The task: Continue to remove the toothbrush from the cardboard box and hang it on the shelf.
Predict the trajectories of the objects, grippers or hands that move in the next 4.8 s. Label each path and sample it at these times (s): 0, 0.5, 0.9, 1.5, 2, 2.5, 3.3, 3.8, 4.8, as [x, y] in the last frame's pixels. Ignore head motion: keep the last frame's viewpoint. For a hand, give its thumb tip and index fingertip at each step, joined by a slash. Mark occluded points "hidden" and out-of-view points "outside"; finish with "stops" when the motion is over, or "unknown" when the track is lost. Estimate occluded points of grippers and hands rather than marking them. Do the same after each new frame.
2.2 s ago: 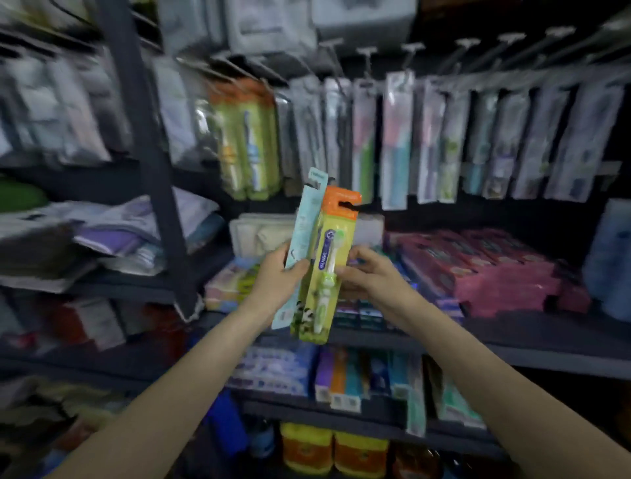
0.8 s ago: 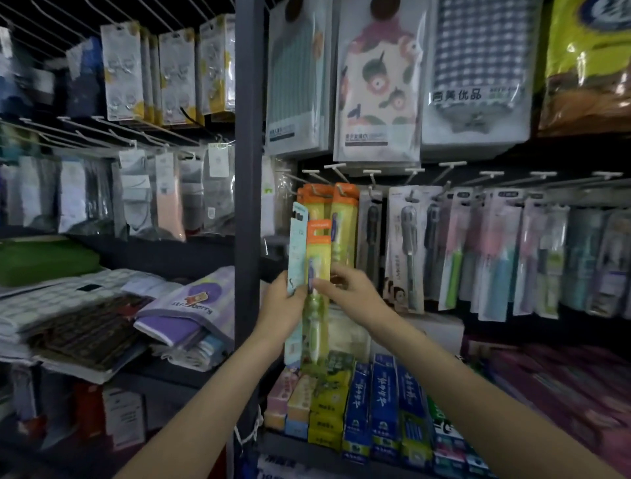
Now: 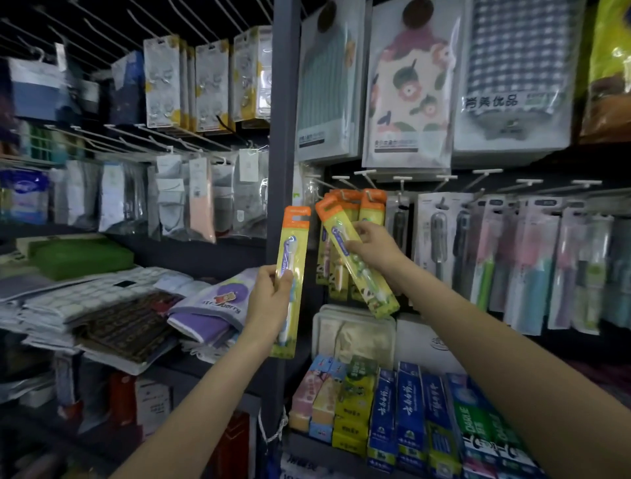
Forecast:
yellow pack with green child's toothbrush: [355, 257] [319, 240] [323, 247] [323, 247] hidden hidden hidden hidden hidden
yellow teal-backed pack with blue child's toothbrush: [290, 281] [264, 277] [292, 286] [371, 283] [327, 251] [330, 245] hidden hidden hidden
left hand: [287, 266]/[285, 269] [260, 268]/[257, 268] [295, 284]/[293, 281] [305, 304]/[313, 301] [248, 312]/[254, 308] [259, 319]/[267, 310] outside outside outside
right hand: [342, 241]/[346, 225] [325, 224]/[331, 221] [327, 250]/[327, 251] [351, 248]/[352, 251] [317, 219]/[320, 231] [325, 209]/[326, 222] outside unknown

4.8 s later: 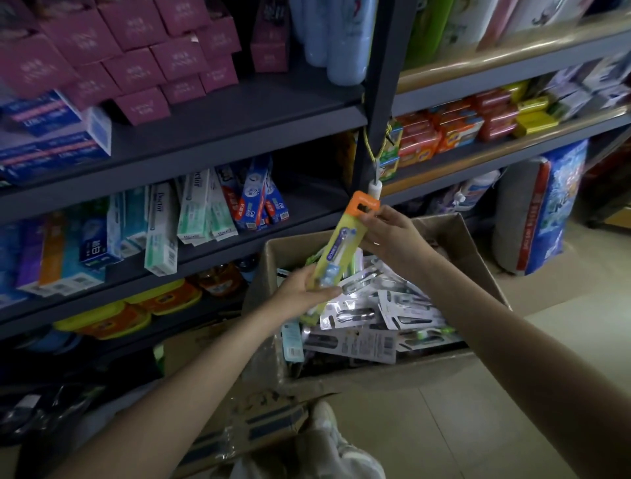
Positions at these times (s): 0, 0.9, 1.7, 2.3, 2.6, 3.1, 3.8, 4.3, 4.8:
yellow pack with blue child's toothbrush: [338, 255] [117, 262] hidden hidden hidden hidden hidden hidden hidden
white pack with grey toothbrush: hidden [179, 212] outside outside hidden hidden hidden hidden hidden
left hand: [340, 289]/[337, 273] [142, 239]/[149, 240] unknown
right hand: [359, 217]/[366, 218] [257, 201]/[249, 193] outside outside unknown

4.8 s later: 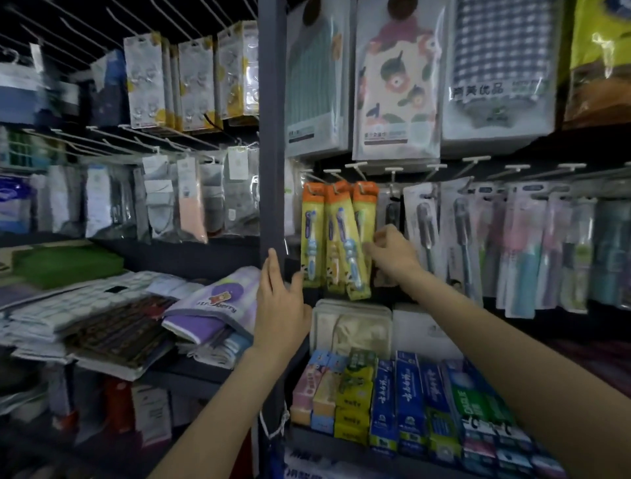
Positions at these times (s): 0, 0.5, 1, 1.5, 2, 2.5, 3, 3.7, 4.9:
yellow pack with orange child's toothbrush: hidden hidden hidden outside outside outside outside [462, 382] [338, 238]
yellow teal-backed pack with green child's toothbrush: hidden hidden outside outside outside outside outside [541, 391] [423, 257]
left hand: [297, 321]/[295, 292] outside outside outside outside outside outside [438, 341]/[439, 335] [327, 210]/[326, 207]
right hand: [363, 239]/[373, 237] outside outside outside outside outside outside [536, 403]/[529, 379] [421, 256]/[414, 251]

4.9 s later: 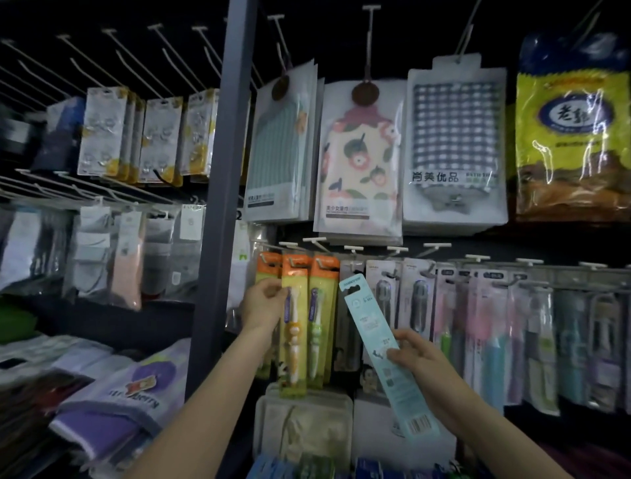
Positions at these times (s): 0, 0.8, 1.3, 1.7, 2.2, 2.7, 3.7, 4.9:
yellow teal-backed pack with green child's toothbrush: [387, 356] [296, 342] [272, 311] [267, 315] stops
left hand: [284, 286]/[284, 283] [225, 327]/[224, 284] [213, 344]/[231, 302] [275, 381]/[271, 322] outside unknown
right hand: [385, 351]/[377, 345] [285, 351]/[293, 315] [266, 315]/[280, 291] [409, 414]/[416, 397] outside unknown

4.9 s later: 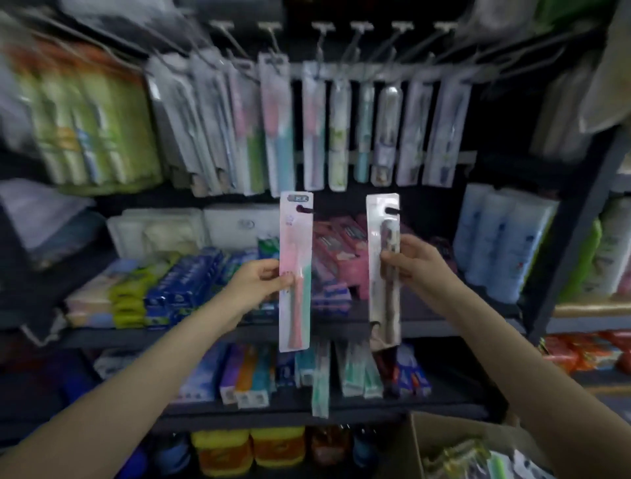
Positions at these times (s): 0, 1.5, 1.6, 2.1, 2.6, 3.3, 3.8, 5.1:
pink toothbrush pack: [296, 272] [125, 185] [125, 184] [167, 192] [327, 174] [335, 138] hidden hidden
white pack with brown toothbrush: [384, 272] [219, 129] [211, 124] stops
left hand: [294, 279]/[298, 268] [117, 179]/[110, 154] [112, 175]/[108, 151] [155, 179]/[144, 141] [195, 199]/[204, 175] [227, 224]/[238, 205] [371, 367]/[381, 356] [489, 463]/[458, 430]
right hand: [381, 260]/[382, 250] [217, 118]/[236, 102] [205, 126]/[215, 113] [156, 191]/[171, 173] [310, 167]/[324, 151] [325, 128]/[342, 110] [480, 351]/[473, 344] [507, 444]/[496, 431]

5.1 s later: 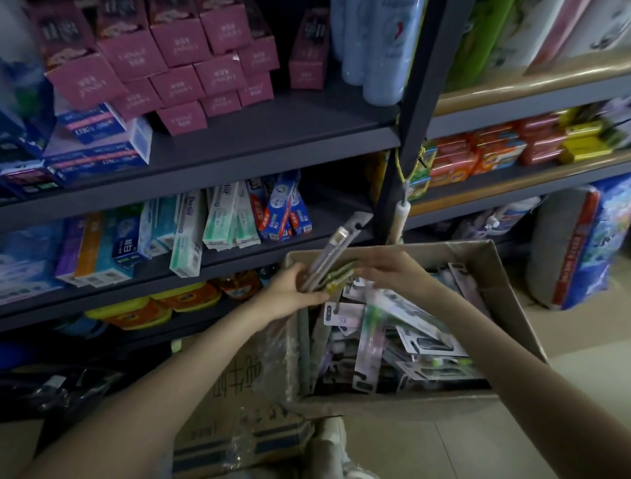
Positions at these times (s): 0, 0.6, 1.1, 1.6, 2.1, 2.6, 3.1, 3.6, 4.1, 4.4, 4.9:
white pack with bronze toothbrush: [330, 257] [297, 292] [247, 284] [224, 303] [24, 178] outside outside outside outside outside outside
white pack with grey-green toothbrush: hidden hidden hidden hidden [137, 163] outside outside outside outside outside outside
left hand: [332, 294]/[316, 265] [302, 280]/[302, 280] [240, 297]/[241, 289] [214, 316]/[220, 304] [32, 209]/[19, 188] outside outside outside outside outside outside
right hand: [356, 272]/[352, 259] [389, 308]/[390, 271] [340, 312]/[343, 282] [347, 297]/[358, 288] [114, 139]/[127, 142] outside outside unknown

